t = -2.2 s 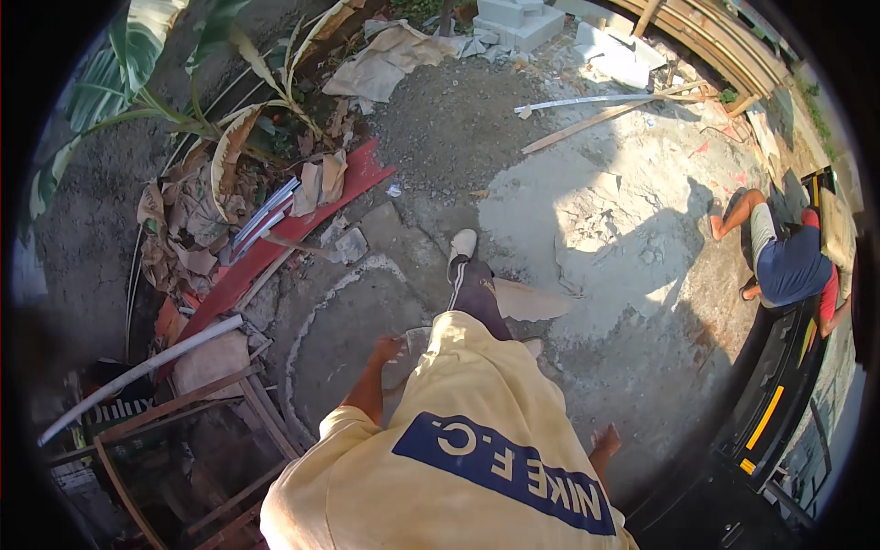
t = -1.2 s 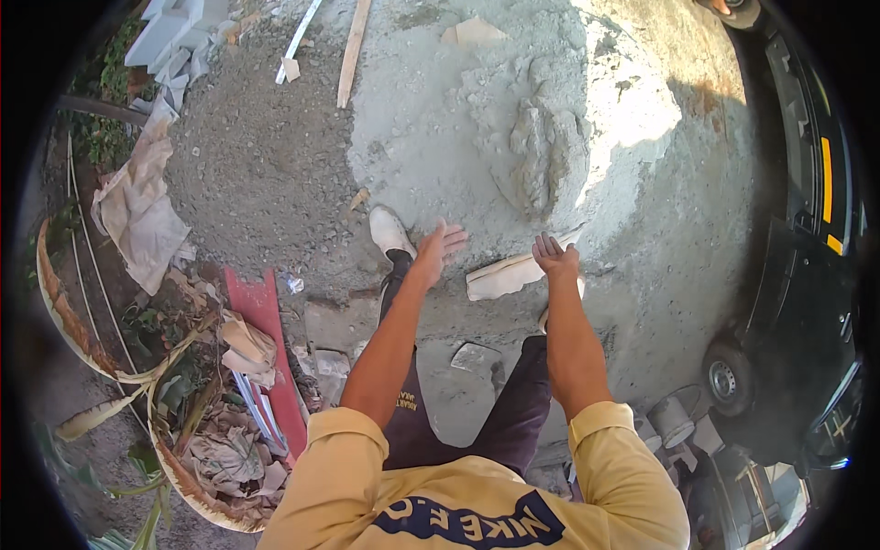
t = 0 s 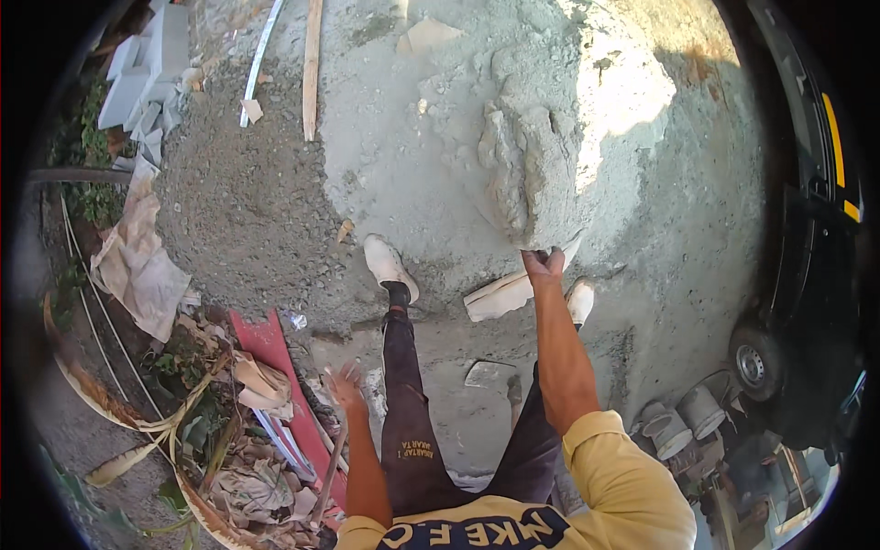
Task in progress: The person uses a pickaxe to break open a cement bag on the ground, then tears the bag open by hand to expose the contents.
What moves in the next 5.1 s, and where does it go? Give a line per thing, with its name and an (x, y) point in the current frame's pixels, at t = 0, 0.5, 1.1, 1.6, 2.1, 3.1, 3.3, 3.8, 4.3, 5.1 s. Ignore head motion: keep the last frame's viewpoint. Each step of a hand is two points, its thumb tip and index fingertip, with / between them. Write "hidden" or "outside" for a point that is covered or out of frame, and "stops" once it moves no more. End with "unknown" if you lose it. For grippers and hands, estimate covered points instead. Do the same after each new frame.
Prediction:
brown paper cement bag with green print: (514, 285) (516, 285) (523, 280) (545, 261) (539, 227) (527, 223) (507, 201) (530, 252) (578, 311) (586, 263)
left hand: (328, 371)/(328, 366) (470, 244)/(475, 242) (364, 340)/(370, 331) (330, 387)/(334, 384) (322, 413)/(321, 410) (311, 418)/(315, 410) (249, 376)/(258, 367) (238, 396)/(249, 390) (252, 387)/(262, 379) (550, 252)/(539, 222)
right hand: (552, 237)/(543, 226) (539, 222)/(532, 209) (560, 216)/(554, 205) (573, 218)/(573, 211) (562, 219)/(561, 210) (591, 242)/(579, 235) (584, 237)/(573, 229) (652, 279)/(655, 269) (718, 275)/(713, 270) (656, 224)/(649, 193)

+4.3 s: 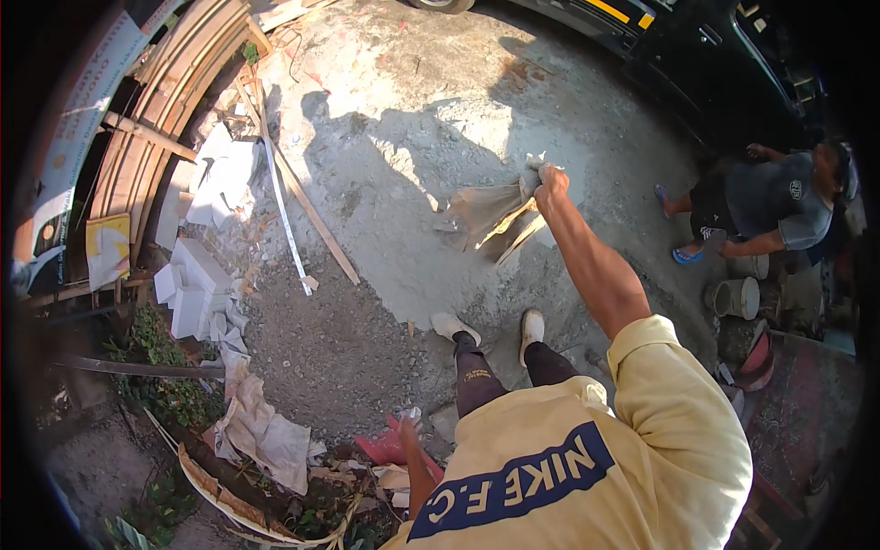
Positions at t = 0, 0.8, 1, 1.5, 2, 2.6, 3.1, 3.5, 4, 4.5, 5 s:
brown paper cement bag with green print: (498, 213) (483, 201) (497, 210) (475, 214) (460, 205) (488, 218) (486, 234) (492, 230) (502, 191) (528, 209) (528, 224)
left hand: (404, 415)/(409, 416) (480, 209)/(472, 206) (492, 200)/(487, 195) (474, 184)/(472, 180) (438, 169)/(442, 164) (438, 260)/(432, 263) (448, 224)/(442, 217) (449, 224)/(449, 217) (449, 163)/(445, 157) (459, 195)/(455, 188) (461, 234)/(457, 224)
right hand: (539, 162)/(540, 163) (503, 174)/(494, 169) (518, 172)/(510, 167) (497, 240)/(498, 249) (503, 226)/(500, 230) (532, 225)/(531, 223) (536, 263)/(537, 263) (547, 251)/(548, 251) (564, 205)/(564, 204) (594, 183)/(593, 167) (579, 170)/(573, 161)

